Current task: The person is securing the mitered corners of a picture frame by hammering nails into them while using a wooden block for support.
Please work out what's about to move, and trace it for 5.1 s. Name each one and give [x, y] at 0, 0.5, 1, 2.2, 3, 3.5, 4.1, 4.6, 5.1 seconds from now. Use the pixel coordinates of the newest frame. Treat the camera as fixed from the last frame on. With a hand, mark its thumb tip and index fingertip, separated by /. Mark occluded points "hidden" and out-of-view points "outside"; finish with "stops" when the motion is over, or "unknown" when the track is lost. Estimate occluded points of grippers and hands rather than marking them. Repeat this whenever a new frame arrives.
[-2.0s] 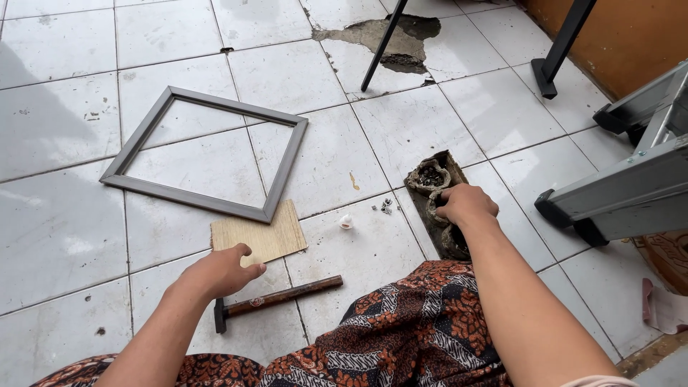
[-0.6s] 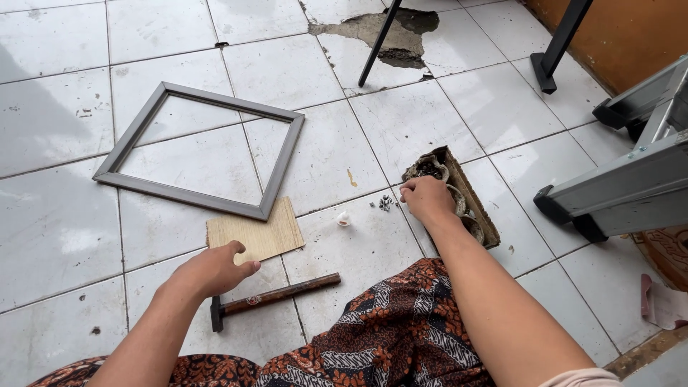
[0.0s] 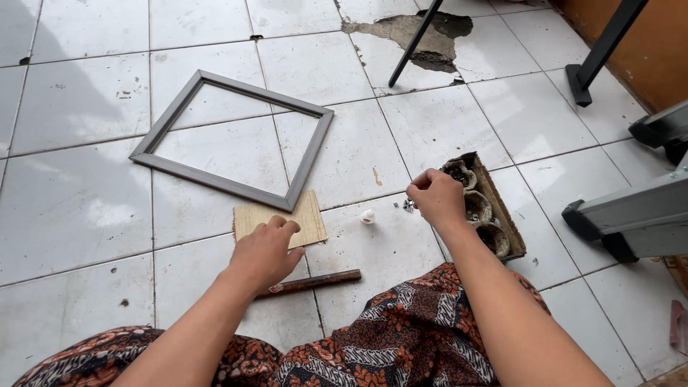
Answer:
wooden-handled hammer: [299, 285] [299, 285] [299, 285] [299, 285] [306, 225] [300, 229] [294, 228] [299, 213] [296, 226]
small metal nail: [410, 193] [290, 186] [274, 194] [272, 209] [272, 209] [272, 209] [272, 209] [272, 209] hidden
left hand: [298, 250]/[294, 232] [301, 258]/[297, 232] [302, 256]/[295, 233] [285, 250]/[282, 236] [254, 240]/[255, 246] [297, 256]/[281, 234] [307, 267]/[278, 254] [307, 267]/[275, 259] [309, 267]/[277, 253]
right hand: [416, 191]/[414, 191] [298, 187]/[295, 180] [287, 198]/[275, 183] [295, 203]/[296, 184] [324, 258]/[324, 238] [319, 264]/[307, 229] [316, 257]/[299, 228] [314, 250]/[305, 217] [314, 257]/[301, 225]

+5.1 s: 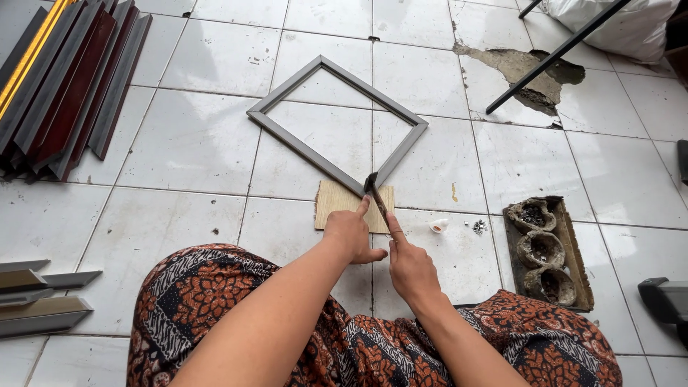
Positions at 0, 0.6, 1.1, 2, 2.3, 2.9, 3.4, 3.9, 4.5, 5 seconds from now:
wooden-handled hammer: [384, 212] [421, 223] [409, 237] stops
small metal nail: hidden hidden hidden [494, 229] [488, 228] [386, 179] [371, 184] [368, 191] stops
left hand: [383, 252]/[352, 233] [381, 251]/[354, 230] [376, 216]/[372, 217] [370, 233]/[353, 232] [369, 233]/[352, 229] [371, 237]/[365, 207] [375, 244]/[363, 210] [377, 246]/[363, 208] [376, 248]/[362, 208] [369, 251]/[361, 211]
right hand: [395, 243]/[388, 212] [414, 234]/[427, 220] [503, 219]/[499, 215] [494, 236]/[491, 231] [491, 234]/[490, 232] [389, 181]/[385, 175] [372, 185]/[370, 179] [374, 193]/[367, 185] [373, 194]/[369, 163] [367, 195]/[364, 175]

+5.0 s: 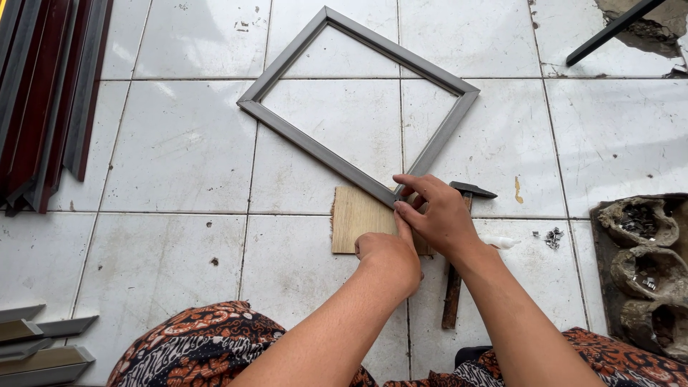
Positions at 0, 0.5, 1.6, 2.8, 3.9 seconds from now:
wooden-handled hammer: [455, 264] [455, 264] [455, 264] [458, 259] [417, 239]
left hand: [406, 273]/[394, 215] [403, 275]/[395, 214] [410, 276]/[394, 218] [394, 257]/[385, 219] [391, 246]/[391, 208]
right hand: [401, 203]/[395, 176] [405, 198]/[401, 195] [406, 202]/[400, 196] [447, 298]/[463, 246] [429, 280]/[434, 277]

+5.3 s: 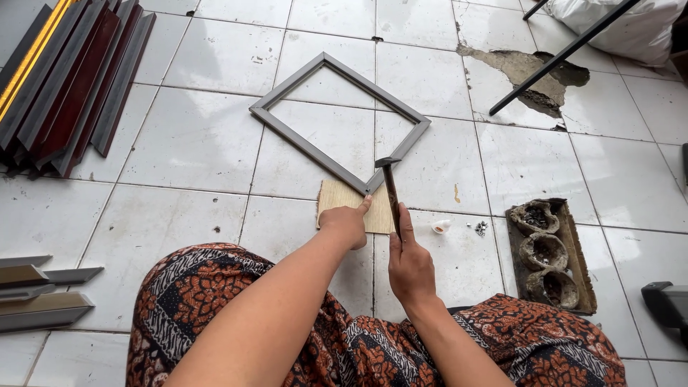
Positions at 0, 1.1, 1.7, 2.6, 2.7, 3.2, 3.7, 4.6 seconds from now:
gray picture frame: [342, 120] [342, 120] [344, 123] [361, 137] [370, 128] [404, 140] [372, 131] [366, 123]
wooden-handled hammer: [394, 204] [409, 226] [403, 235] stops
left hand: [352, 233]/[365, 202] [362, 214]/[365, 197] [360, 202]/[360, 186] [332, 170]/[345, 186] [320, 165]/[338, 177] [319, 145]/[335, 165] [394, 169]/[385, 171] [349, 194]/[360, 187]
right hand: [396, 236]/[400, 205] [402, 237]/[411, 232] [397, 225]/[393, 218] [381, 205]/[378, 214] [374, 208]/[370, 220] [504, 206]/[486, 228] [440, 194]/[420, 206] [379, 202]/[370, 204]

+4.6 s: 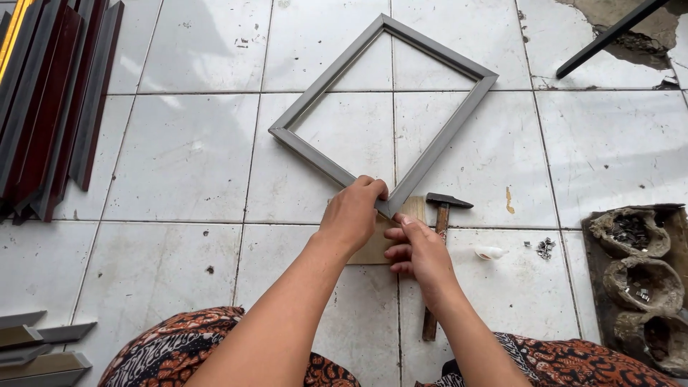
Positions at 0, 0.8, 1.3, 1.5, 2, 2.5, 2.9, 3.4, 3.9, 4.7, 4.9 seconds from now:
small metal nail: hidden hidden hidden hidden hidden hidden [549, 244] [568, 244] [417, 225] [383, 200] [381, 202]
left hand: [369, 211]/[382, 200] [366, 215]/[375, 198] [384, 268]/[376, 271] [344, 296]/[346, 272] [384, 314]/[384, 299] [383, 296]/[381, 283] [382, 281]/[380, 272] [381, 265]/[383, 248] [380, 275]/[391, 249] [388, 283]/[382, 247] [388, 281]/[382, 247]
right hand: [407, 220]/[397, 217] [398, 237]/[392, 228] [591, 234]/[562, 217] [640, 240]/[635, 227] [580, 259]/[569, 242] [549, 255]/[549, 250] [551, 250]/[550, 252] [572, 254]/[574, 243] [421, 230]/[421, 222] [388, 204]/[383, 199] [386, 205]/[382, 199]

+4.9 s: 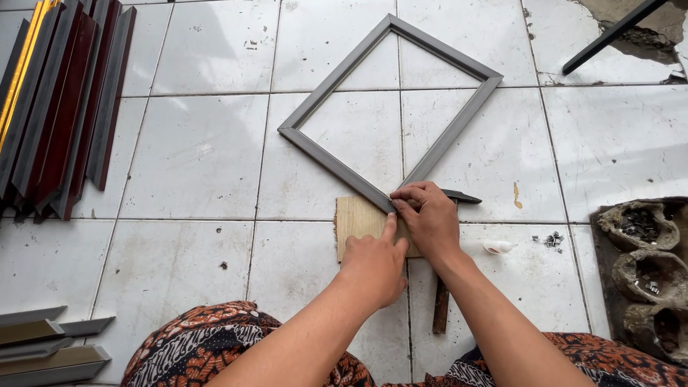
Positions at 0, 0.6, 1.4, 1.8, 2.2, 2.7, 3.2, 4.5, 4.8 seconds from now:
wooden-handled hammer: [444, 263] [444, 263] [444, 263] [447, 261] [466, 249] [453, 244] [420, 242] [415, 242] [422, 233]
left hand: [399, 280]/[392, 244] [401, 280]/[393, 244] [400, 273]/[396, 245] [388, 275]/[385, 262] [385, 276]/[385, 261] [382, 278]/[391, 244] [401, 276]/[402, 239] [417, 281]/[392, 249] [416, 283]/[390, 253]
right hand: [396, 202]/[392, 196] [396, 204]/[391, 195] [417, 212]/[420, 200] [436, 291]/[464, 247] [462, 286]/[468, 260] [460, 273]/[465, 267] [440, 272]/[437, 236] [431, 273]/[417, 233] [431, 266]/[427, 224]

